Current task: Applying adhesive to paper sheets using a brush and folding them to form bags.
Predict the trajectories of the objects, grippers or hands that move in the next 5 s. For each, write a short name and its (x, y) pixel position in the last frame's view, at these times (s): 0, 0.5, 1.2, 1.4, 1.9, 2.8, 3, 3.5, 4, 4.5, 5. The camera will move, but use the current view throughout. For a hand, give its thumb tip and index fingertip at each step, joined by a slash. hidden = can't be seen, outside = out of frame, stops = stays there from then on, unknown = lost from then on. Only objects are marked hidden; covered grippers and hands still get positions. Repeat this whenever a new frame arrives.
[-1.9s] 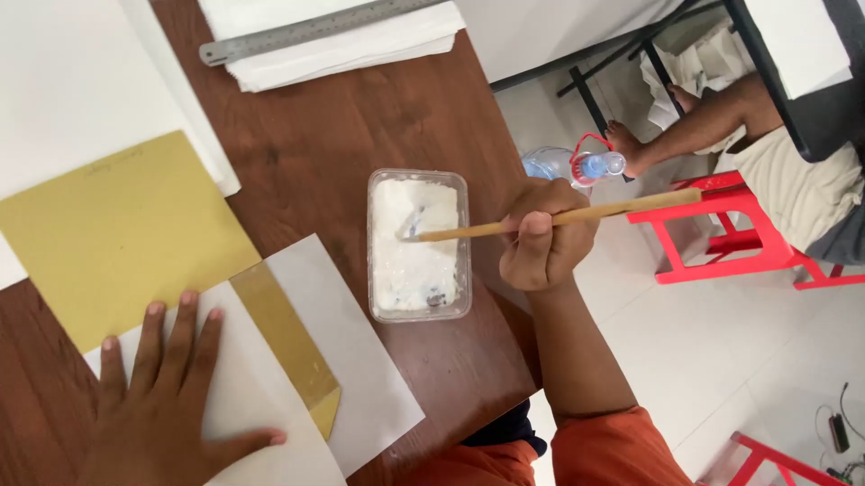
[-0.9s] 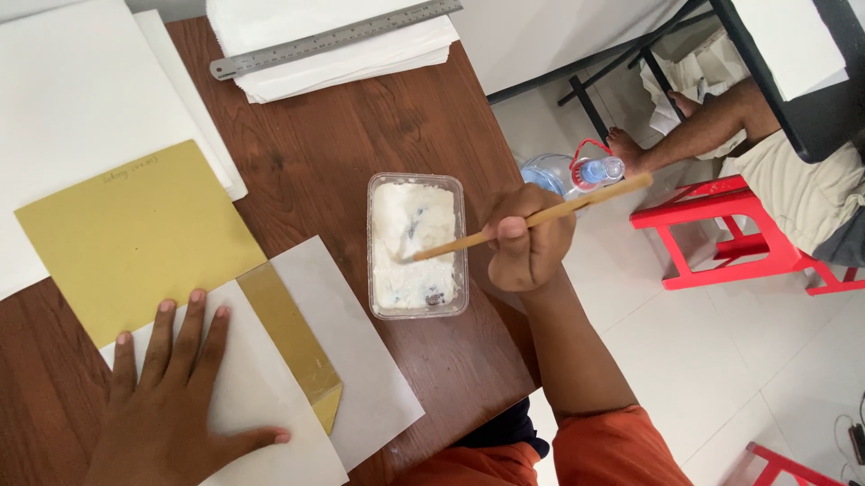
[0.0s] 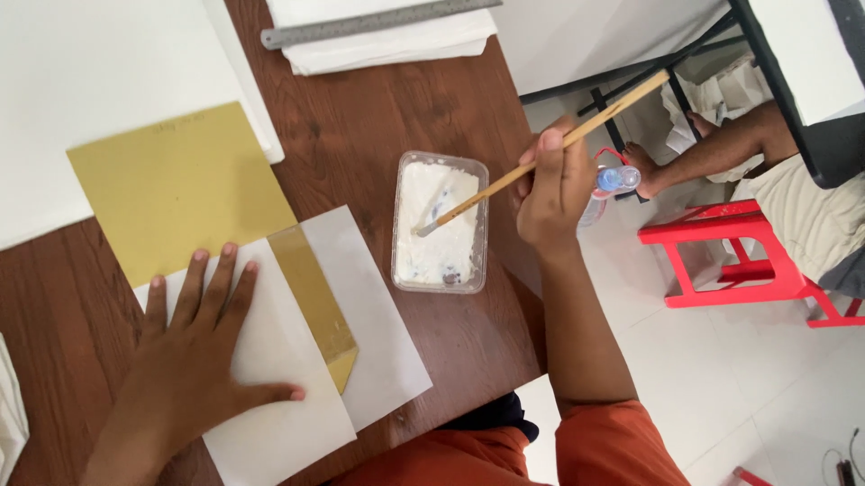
wooden-handled glue brush: (538, 158) (505, 247) (450, 333) (417, 311) (437, 352) (440, 318) (435, 338) (405, 305) (397, 434) (421, 389) (456, 350)
right hand: (555, 132)/(531, 159) (502, 220)/(515, 223) (440, 337)/(449, 336) (413, 306)/(418, 306) (424, 361)/(433, 356) (445, 314)/(449, 318) (433, 342)/(434, 340) (393, 301)/(417, 297) (393, 433)/(442, 422) (397, 402)/(407, 399) (458, 363)/(453, 347)

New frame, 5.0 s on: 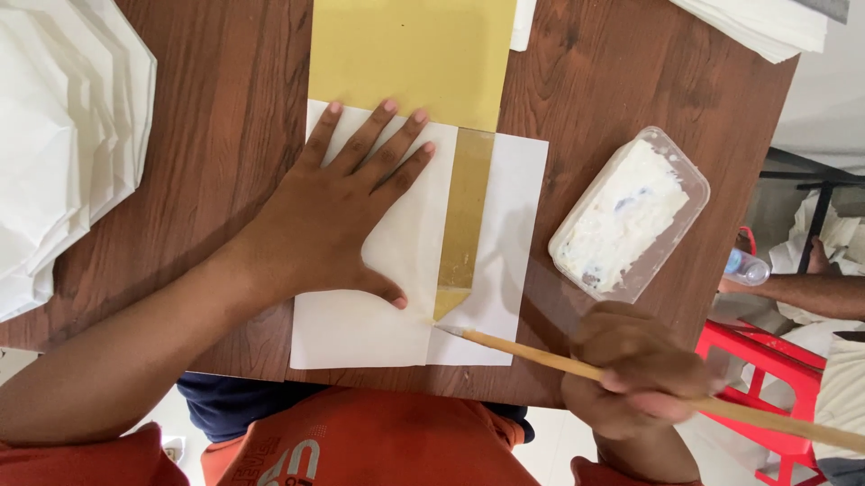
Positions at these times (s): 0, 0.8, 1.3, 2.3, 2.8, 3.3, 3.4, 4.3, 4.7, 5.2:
wooden-handled glue brush: (642, 386) (590, 341) outside outside outside outside outside (559, 418) (564, 354) (610, 356)
right hand: (652, 406)/(627, 375) (568, 339)/(544, 349) outside outside/(811, 262) outside/(803, 243) outside/(834, 254) outside/(830, 257) (552, 463)/(602, 431) (590, 357)/(560, 352) (636, 331)/(638, 340)

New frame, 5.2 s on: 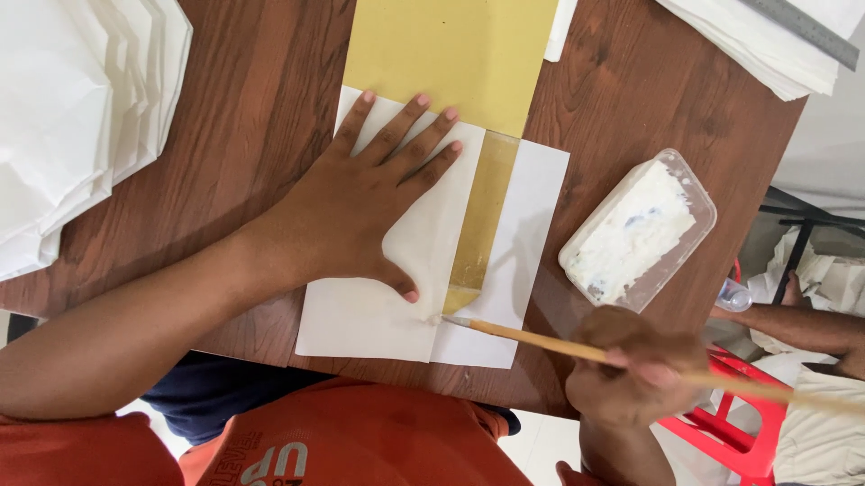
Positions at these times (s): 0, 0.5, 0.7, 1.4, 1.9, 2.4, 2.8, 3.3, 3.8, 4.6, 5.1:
wooden-handled glue brush: (642, 366) (594, 346) (694, 313) (722, 218) (709, 216) (699, 218) stops
folded white paper sheet: (427, 242) (427, 242) (427, 242) (427, 242) (427, 242) (427, 242) (427, 242) (409, 254) (402, 251) stops
left hand: (415, 304)/(459, 145) (413, 304)/(458, 146) (413, 307)/(455, 146) (435, 221)/(460, 149) (426, 218)/(450, 147) (404, 221)/(433, 146) (409, 220)/(437, 146) (410, 222)/(439, 145) (414, 225)/(463, 121) (418, 223)/(459, 129) (420, 226)/(460, 128)
right hand: (652, 345)/(657, 354) (606, 339)/(576, 348) (699, 293)/(689, 315) (791, 212)/(746, 214) (774, 204)/(744, 235) (730, 334)/(694, 360) (510, 350)/(542, 314) (488, 348)/(506, 310) (462, 323)/(445, 307) (477, 272)/(483, 233) (464, 251)/(484, 186)

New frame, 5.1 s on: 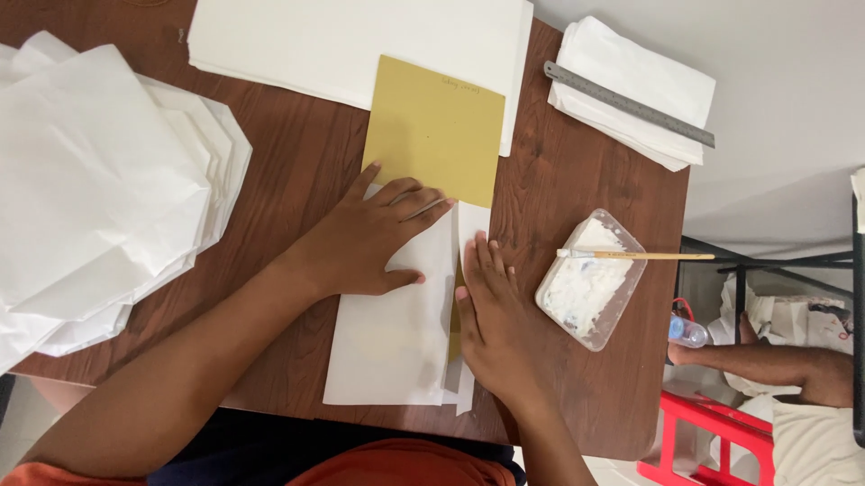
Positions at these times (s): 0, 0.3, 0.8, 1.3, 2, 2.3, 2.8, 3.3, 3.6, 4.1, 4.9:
left hand: (424, 278)/(449, 202) (424, 278)/(447, 205) (426, 281)/(452, 211) (429, 277)/(451, 208) (430, 274)/(452, 212) (430, 272)/(450, 216) (425, 276)/(453, 196) (422, 272)/(448, 197) (430, 274)/(444, 193) (431, 274)/(445, 201) (424, 235)/(450, 217)
right hand: (463, 290)/(471, 241) (460, 290)/(459, 240) (453, 290)/(453, 241) (456, 414)/(481, 349) (431, 388)/(433, 399) (429, 387)/(433, 401) (524, 401)/(519, 404) (433, 425)/(444, 422) (482, 313)/(496, 262) (462, 287)/(466, 231) (444, 411)/(469, 371)

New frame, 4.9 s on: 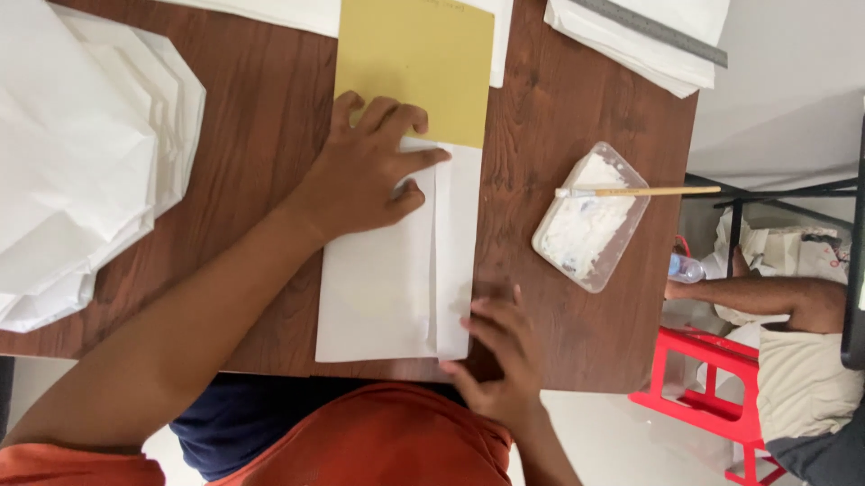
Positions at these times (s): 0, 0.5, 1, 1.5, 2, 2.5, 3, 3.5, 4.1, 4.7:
folded white paper sheet: (400, 251) (401, 254) (400, 256) (399, 251) (396, 252) (406, 251) (411, 248) (393, 253) (395, 266) (420, 282)
yellow cardboard template: (414, 70) (414, 70) (414, 70) (414, 70) (414, 70) (414, 70) (414, 70) (420, 67) (416, 86) (441, 106)
left hand: (411, 182)/(438, 160) (414, 172)/(440, 161) (413, 166)/(439, 159) (391, 156)/(425, 155) (392, 151)/(433, 150) (400, 154)/(443, 149) (378, 347)/(394, 320) (324, 337)/(368, 304) (343, 314)/(372, 265) (386, 324)/(407, 304)
right hand: (442, 362)/(466, 322) (436, 341)/(433, 351) (429, 347)/(423, 358) (460, 280)/(441, 253) (419, 384)/(412, 318) (507, 408)/(481, 343) (509, 328)/(497, 313) (515, 329)/(501, 321) (478, 316)/(472, 298) (458, 297)/(454, 298)

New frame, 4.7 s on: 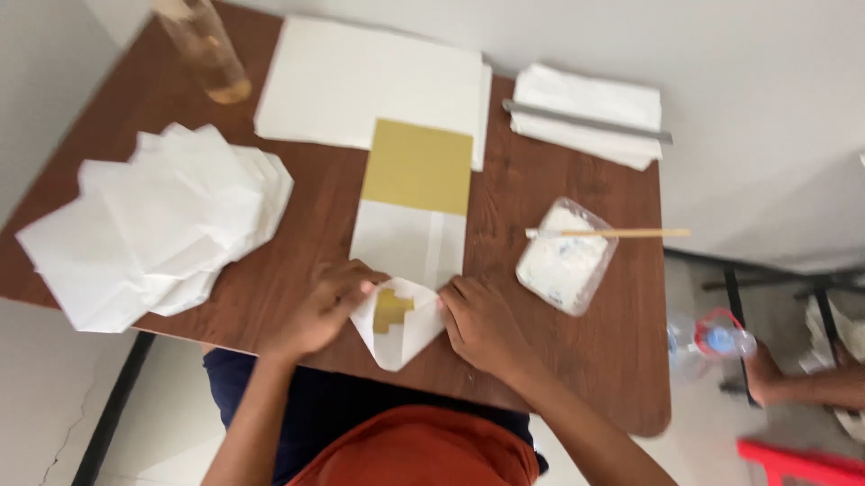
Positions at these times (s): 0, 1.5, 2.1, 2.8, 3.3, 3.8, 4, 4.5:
folded white paper sheet: (406, 277) (419, 264) stops
left hand: (368, 278)/(391, 284) (414, 287)/(417, 268) (405, 278)/(410, 269) (410, 265)/(417, 265) (412, 261)/(414, 265) (422, 254)/(426, 256) (421, 248)/(417, 256) (429, 253)/(415, 256)
right hand: (441, 301)/(442, 307) (446, 283)/(446, 286) (444, 280)/(448, 284) (442, 285)/(447, 287) (439, 292)/(443, 288) (439, 293)/(445, 288) (439, 285)/(444, 286) (438, 278)/(446, 286)

